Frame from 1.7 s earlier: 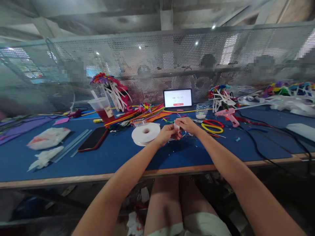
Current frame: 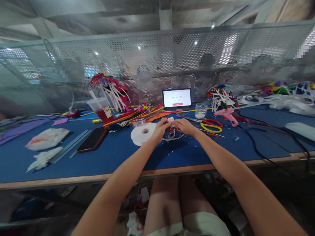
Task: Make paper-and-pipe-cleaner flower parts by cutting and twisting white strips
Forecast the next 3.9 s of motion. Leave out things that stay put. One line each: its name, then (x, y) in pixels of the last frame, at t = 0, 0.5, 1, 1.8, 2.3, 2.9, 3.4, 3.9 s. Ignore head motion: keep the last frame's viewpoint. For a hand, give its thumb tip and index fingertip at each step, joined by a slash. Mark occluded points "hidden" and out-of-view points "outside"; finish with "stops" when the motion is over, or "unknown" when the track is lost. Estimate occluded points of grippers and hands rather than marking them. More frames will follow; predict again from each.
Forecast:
yellow and red handled scissors: (211, 127) (211, 127) (210, 126) (210, 112) (193, 119) (181, 127) (175, 130) (174, 131)
folded white paper piece: (171, 121) (170, 121) (166, 119) (164, 117) (164, 117) (154, 112) stops
left hand: (174, 122)/(171, 125) (173, 121)/(172, 128) (168, 118)/(167, 125) (166, 116)/(166, 123) (165, 116)/(164, 124) (154, 112)/(157, 120) stops
right hand: (171, 122)/(176, 129) (171, 121)/(176, 128) (203, 125)/(203, 124) (207, 116)/(211, 114) (190, 122)/(194, 124) (176, 130)/(176, 130) (171, 135)/(171, 133) (172, 135)/(171, 134)

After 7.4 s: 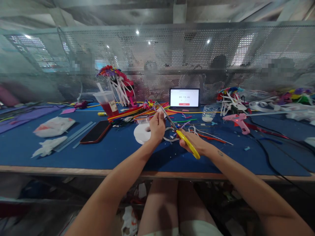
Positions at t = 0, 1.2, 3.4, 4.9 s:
yellow and red handled scissors: (182, 136) (183, 136) (196, 121) (218, 129)
folded white paper piece: (161, 112) (162, 112) hidden (169, 119)
right hand: (174, 141)/(176, 137) (174, 140)/(179, 139) (192, 120)/(199, 122) (192, 129)/(195, 129)

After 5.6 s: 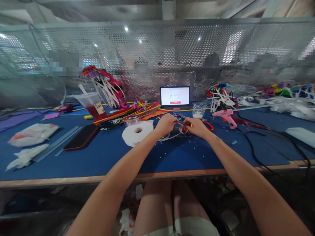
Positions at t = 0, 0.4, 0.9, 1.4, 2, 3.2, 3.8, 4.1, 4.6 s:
narrow white ribbon strip: (181, 128) (176, 121) (170, 112) (169, 112) (183, 112) (163, 111) (169, 122) stops
left hand: (175, 123)/(177, 124) (163, 108)/(163, 108) (157, 110)/(156, 112) (169, 116)/(167, 118) (173, 122)/(171, 123) (137, 110)/(137, 110) (153, 119)/(153, 118) (149, 107)/(151, 108) (167, 118)/(167, 119)
right hand: (185, 126)/(183, 126) (188, 121)/(186, 121) (174, 108)/(172, 107) (171, 109)/(170, 112) (193, 103)/(193, 105) (184, 112)/(181, 112) (179, 117)/(176, 118) (177, 118)/(174, 119) (180, 116)/(177, 116)

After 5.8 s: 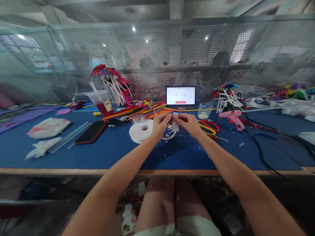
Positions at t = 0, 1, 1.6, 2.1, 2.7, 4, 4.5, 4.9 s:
left hand: (172, 115)/(175, 117) (180, 121)/(173, 117) (182, 123)/(179, 125) (176, 119)/(175, 119) (173, 119)/(175, 117) (174, 116)/(173, 118) (176, 121)/(174, 124) (182, 123)/(180, 128)
right hand: (175, 120)/(174, 120) (178, 117)/(175, 117) (179, 116)/(177, 116) (177, 122)/(173, 121) (174, 120)/(175, 118) (174, 120)/(177, 127) (176, 120)/(179, 127) (179, 116)/(181, 122)

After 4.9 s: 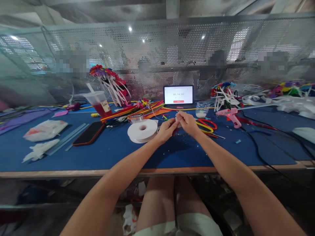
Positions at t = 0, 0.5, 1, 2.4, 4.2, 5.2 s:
yellow and red handled scissors: (205, 127) (205, 127) (205, 127) (205, 127) hidden (175, 128)
folded white paper piece: (177, 119) (177, 120) (177, 119) (175, 118) (151, 104) (152, 105)
left hand: (179, 122)/(178, 127) (178, 122)/(176, 128) (177, 122)/(175, 126) (178, 121)/(174, 123) (153, 106)/(155, 112) (154, 106)/(155, 114)

